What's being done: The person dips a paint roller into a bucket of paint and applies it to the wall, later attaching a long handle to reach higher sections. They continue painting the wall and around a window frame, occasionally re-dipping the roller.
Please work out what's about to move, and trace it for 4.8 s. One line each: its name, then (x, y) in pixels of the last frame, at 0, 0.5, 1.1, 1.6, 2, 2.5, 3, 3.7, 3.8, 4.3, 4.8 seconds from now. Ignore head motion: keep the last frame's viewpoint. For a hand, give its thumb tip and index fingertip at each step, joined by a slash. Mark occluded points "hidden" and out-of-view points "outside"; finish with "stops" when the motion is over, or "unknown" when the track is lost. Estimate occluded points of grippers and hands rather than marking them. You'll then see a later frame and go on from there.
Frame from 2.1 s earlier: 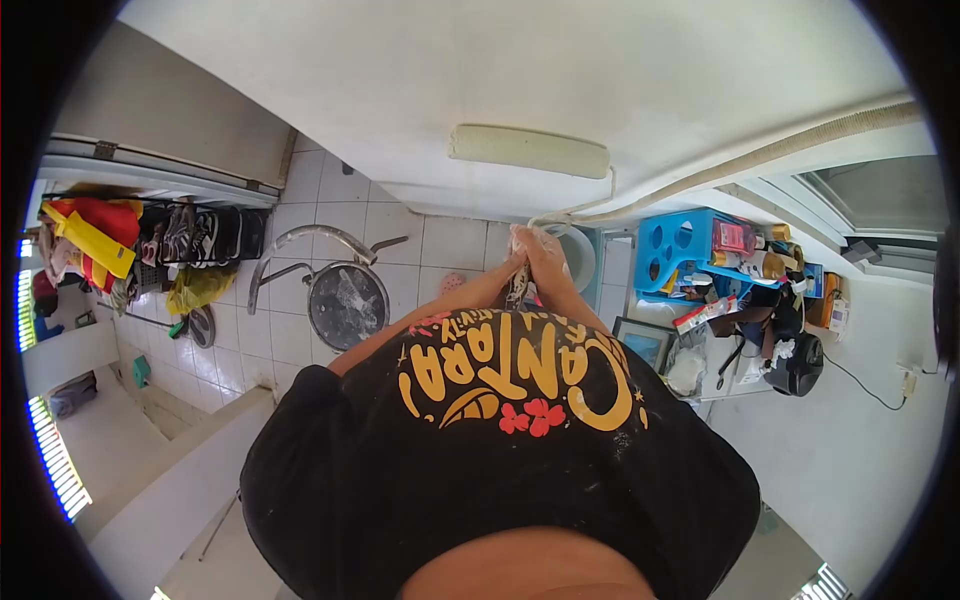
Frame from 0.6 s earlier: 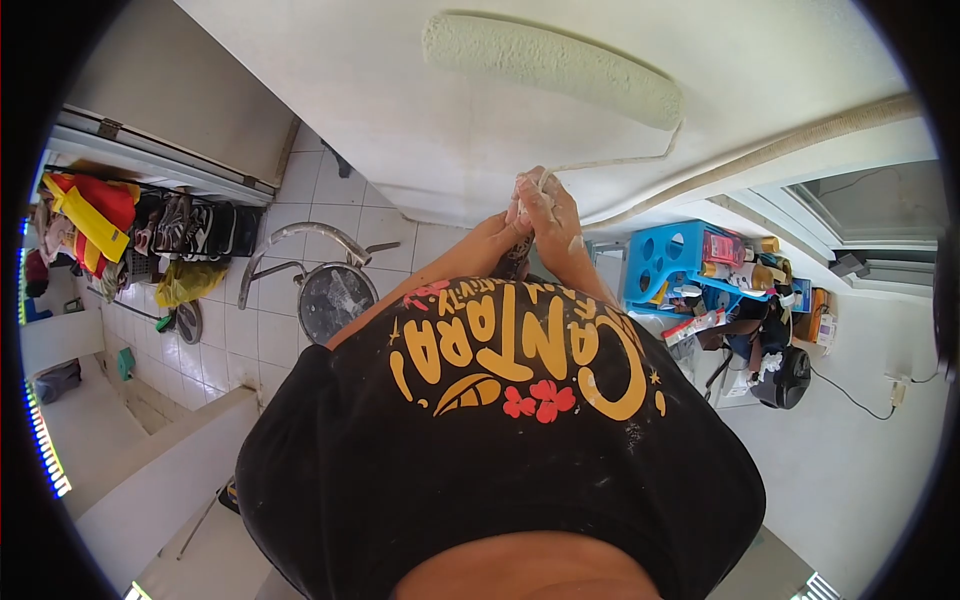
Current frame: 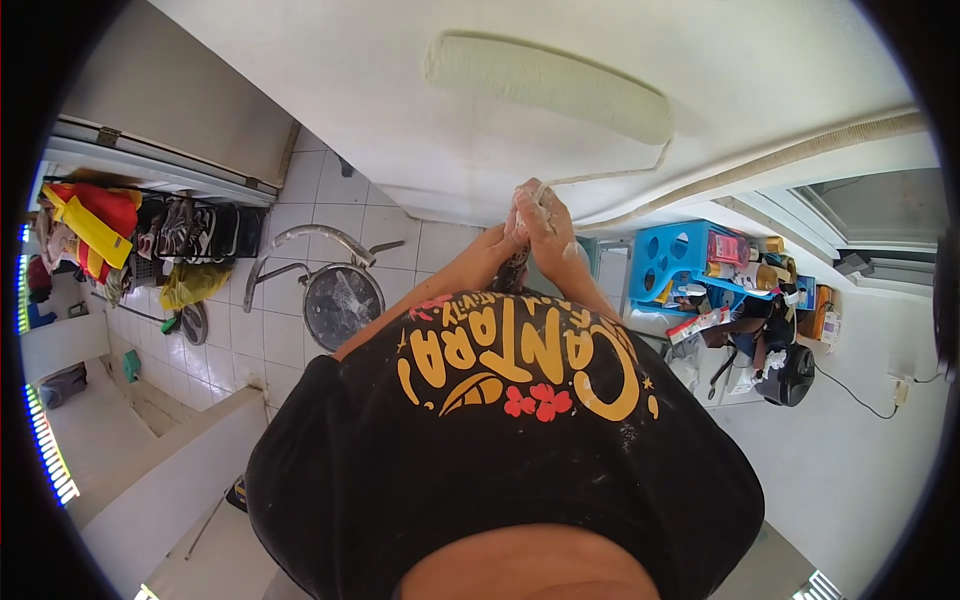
paint roller: (549, 84) (530, 134) (528, 135) (537, 121) (551, 89) (541, 108) (524, 140) (515, 161) (514, 155) (528, 91) (501, 139)
left hand: (527, 221)/(536, 245) (514, 248)/(532, 283) (511, 245)/(530, 279) (514, 241)/(532, 275) (524, 228)/(536, 266) (512, 235)/(528, 276) (507, 249)/(525, 282) (503, 257)/(506, 279) (501, 259)/(509, 282) (499, 235)/(512, 260) (483, 254)/(500, 265)
right hand: (524, 193)/(518, 212) (508, 224)/(504, 243) (507, 224)/(504, 244) (511, 216)/(506, 235) (518, 204)/(516, 218) (511, 212)/(509, 229) (505, 226)/(501, 246) (498, 227)/(493, 243) (497, 227)/(493, 243) (495, 202)/(490, 221) (483, 223)/(480, 243)

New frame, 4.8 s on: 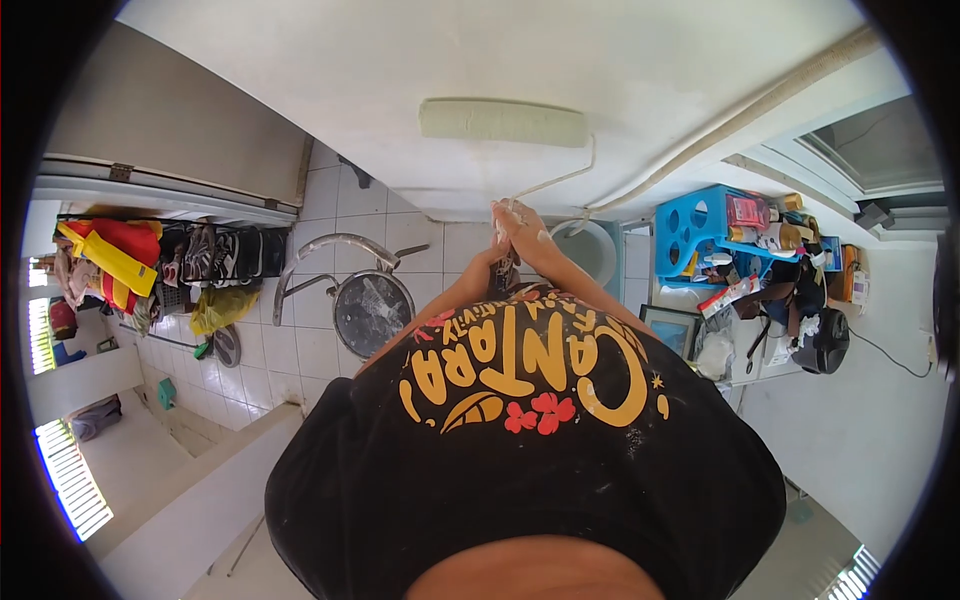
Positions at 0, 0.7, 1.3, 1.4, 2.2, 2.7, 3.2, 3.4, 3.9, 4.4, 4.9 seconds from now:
paint roller: (504, 123) (540, 184) (397, 135) (405, 147) (354, 113) (354, 123) (404, 173) (389, 147) (398, 146) (416, 157) (368, 127)
left hand: (502, 238)/(521, 248) (529, 257)/(516, 264) (398, 269)/(398, 249) (403, 261)/(402, 245) (321, 281)/(330, 250) (326, 273)/(338, 248) (396, 233)/(386, 231) (354, 232)/(359, 228) (348, 219)/(352, 216) (376, 211)/(381, 212) (306, 247)/(320, 231)
right hand: (496, 205)/(497, 225) (526, 236)/(540, 226) (593, 289)/(604, 284) (574, 294)/(584, 279) (549, 287)/(563, 280) (529, 318)/(547, 309) (542, 317)/(561, 310) (541, 349)/(556, 344) (550, 342)/(564, 337) (562, 326)/(576, 322) (568, 330)/(577, 323)

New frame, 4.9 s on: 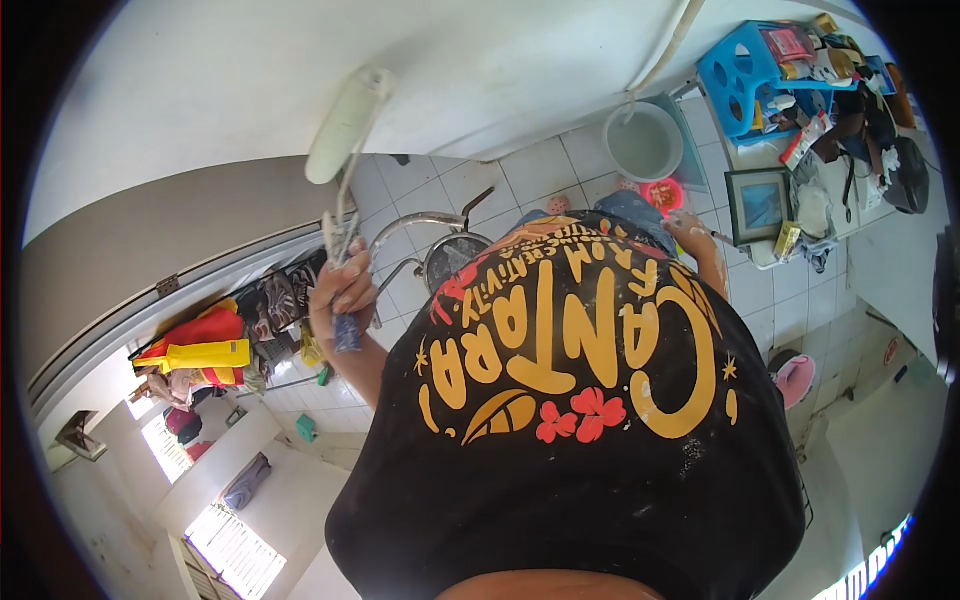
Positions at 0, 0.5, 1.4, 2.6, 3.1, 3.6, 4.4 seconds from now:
paint roller: (345, 126) (545, 127) outside outside outside outside outside
beige corrugated hose: (672, 45) (672, 45) (672, 45) outside outside outside outside
left hand: (347, 269)/(356, 245) (531, 194)/(518, 196) (551, 241)/(533, 188) (689, 89)/(667, 72) (673, 138)/(651, 119) (646, 148)/(624, 145) (653, 132)/(633, 119)
right hand: (661, 226)/(667, 214) (714, 296)/(708, 298) (733, 212)/(737, 209) (753, 93)/(757, 84) (729, 123)/(725, 87) (681, 73)/(662, 99) (622, 72)/(615, 78)

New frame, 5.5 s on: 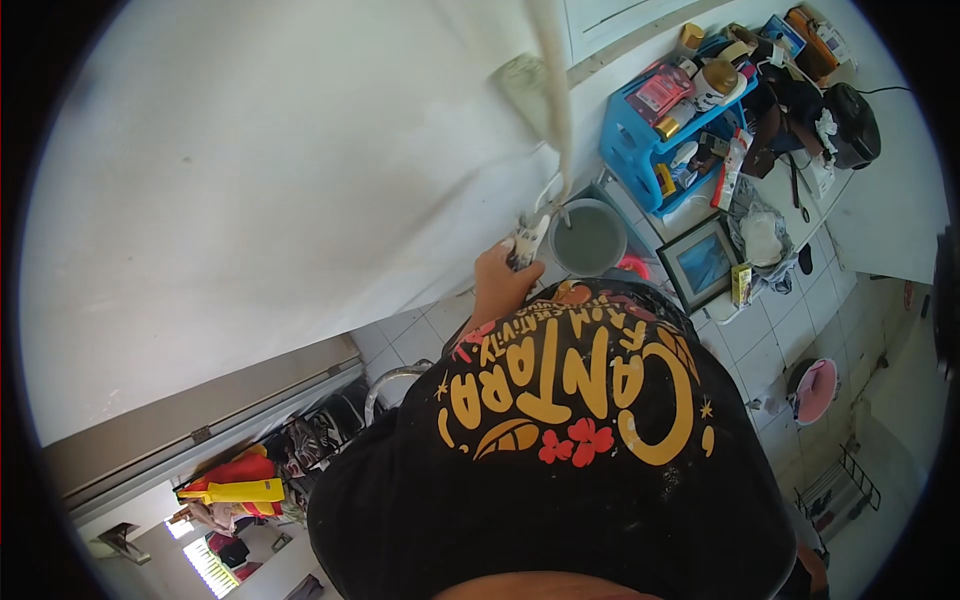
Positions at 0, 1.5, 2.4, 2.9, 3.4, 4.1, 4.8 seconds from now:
paint roller: (531, 97) (496, 151) (386, 257) (370, 239) (508, 88) (510, 102) (516, 97)
beige corrugated hose: (558, 93) (558, 93) (558, 93) (539, 102) (597, 96) (489, 119) (522, 107)
left hand: (542, 263)/(531, 260) (477, 299)/(471, 287) (436, 378)/(426, 375) (432, 368)/(427, 367) (521, 278)/(515, 265) (548, 290)/(532, 264) (538, 285)/(529, 254)
right hand: (689, 324)/(694, 321) (670, 396)/(675, 393) (504, 146)/(524, 125) (526, 193)/(536, 178) (601, 208)/(609, 189) (548, 184)/(543, 210) (538, 189)/(525, 208)

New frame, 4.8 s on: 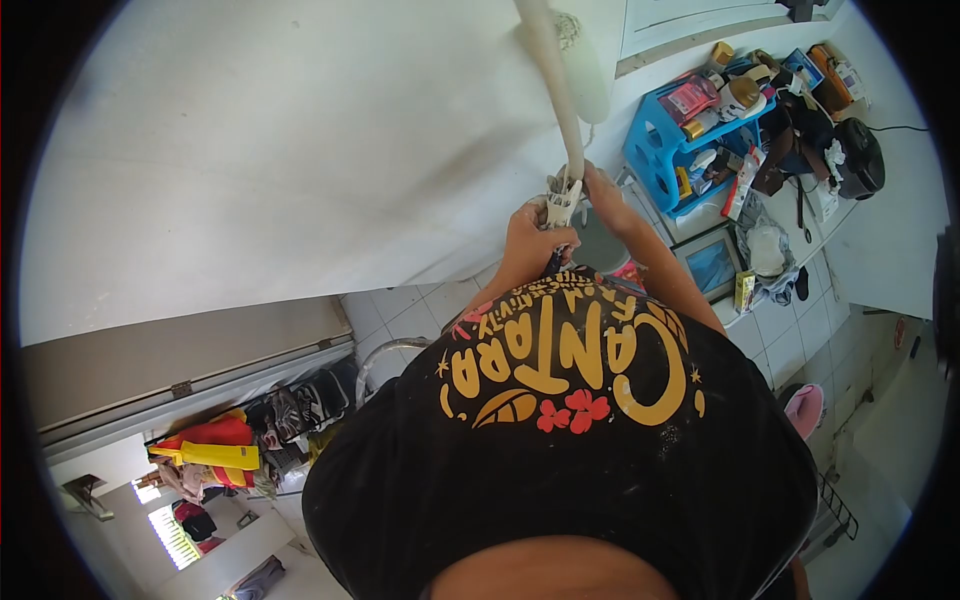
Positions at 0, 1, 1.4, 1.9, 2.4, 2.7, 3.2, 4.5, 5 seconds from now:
paint roller: (579, 69) (562, 76) (476, 137) (511, 113) (634, 63) (644, 48) (702, 74) (587, 64) (565, 114)
beige corrugated hose: (559, 96) (629, 84) (629, 76) (604, 78) (611, 83) (608, 76) (568, 89) (456, 115) (440, 133)
left hand: (578, 239)/(569, 212) (600, 237)/(587, 215) (547, 274)/(535, 262) (529, 266)/(518, 248) (610, 209)/(600, 185) (630, 183)/(616, 152) (643, 226)/(625, 199) (541, 201)/(532, 200) (526, 218)/(516, 216)
right hand: (581, 158)/(564, 176) (632, 146)/(624, 176) (640, 117)/(626, 142) (589, 135)/(596, 145) (640, 142)/(606, 177) (616, 156)/(591, 169) (621, 157)/(624, 142) (645, 164)/(644, 156) (604, 186)/(611, 203)

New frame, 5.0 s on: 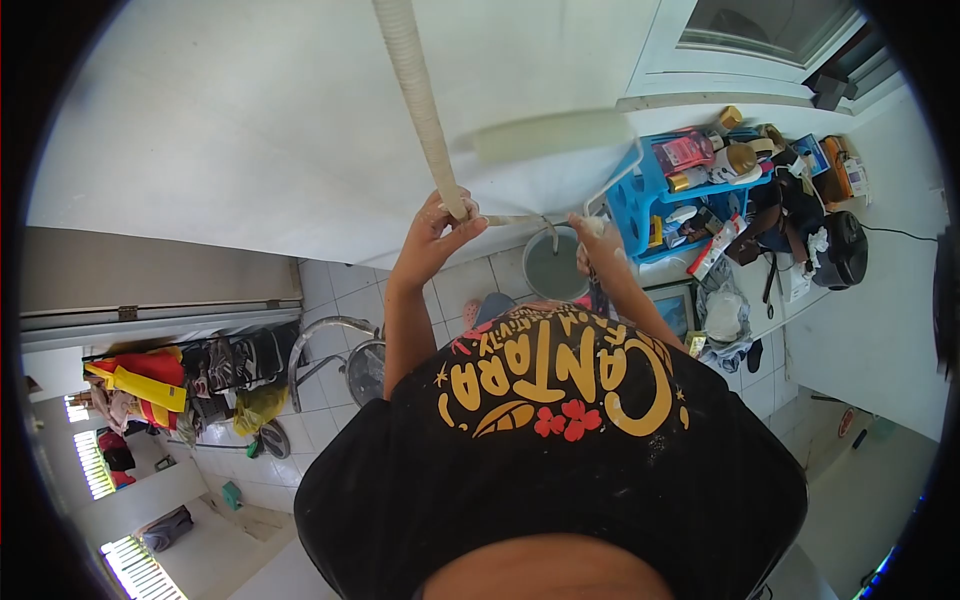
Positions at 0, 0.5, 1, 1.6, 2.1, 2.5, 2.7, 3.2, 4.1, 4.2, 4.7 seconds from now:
paint roller: (552, 135) (505, 43) (538, 126) (552, 144) (538, 63) (566, 148) (630, 80) (589, 130) (607, 98) (613, 83) (600, 146)
left hand: (483, 224)/(473, 220) (490, 230)/(479, 222) (485, 230)/(474, 222) (480, 234)/(470, 221) (482, 238)/(470, 227) (484, 236)/(474, 221) (490, 225)/(481, 215) (485, 215)/(476, 201) stops
right hand: (570, 214)/(573, 232) (529, 169)/(538, 144) (555, 214)/(562, 218) (579, 225)/(577, 233) (573, 188)/(578, 185) (586, 235)/(588, 242) (646, 194)/(640, 201) (604, 215)/(605, 228) (623, 205)/(628, 215) (635, 193)/(641, 203) (615, 223)/(620, 237)

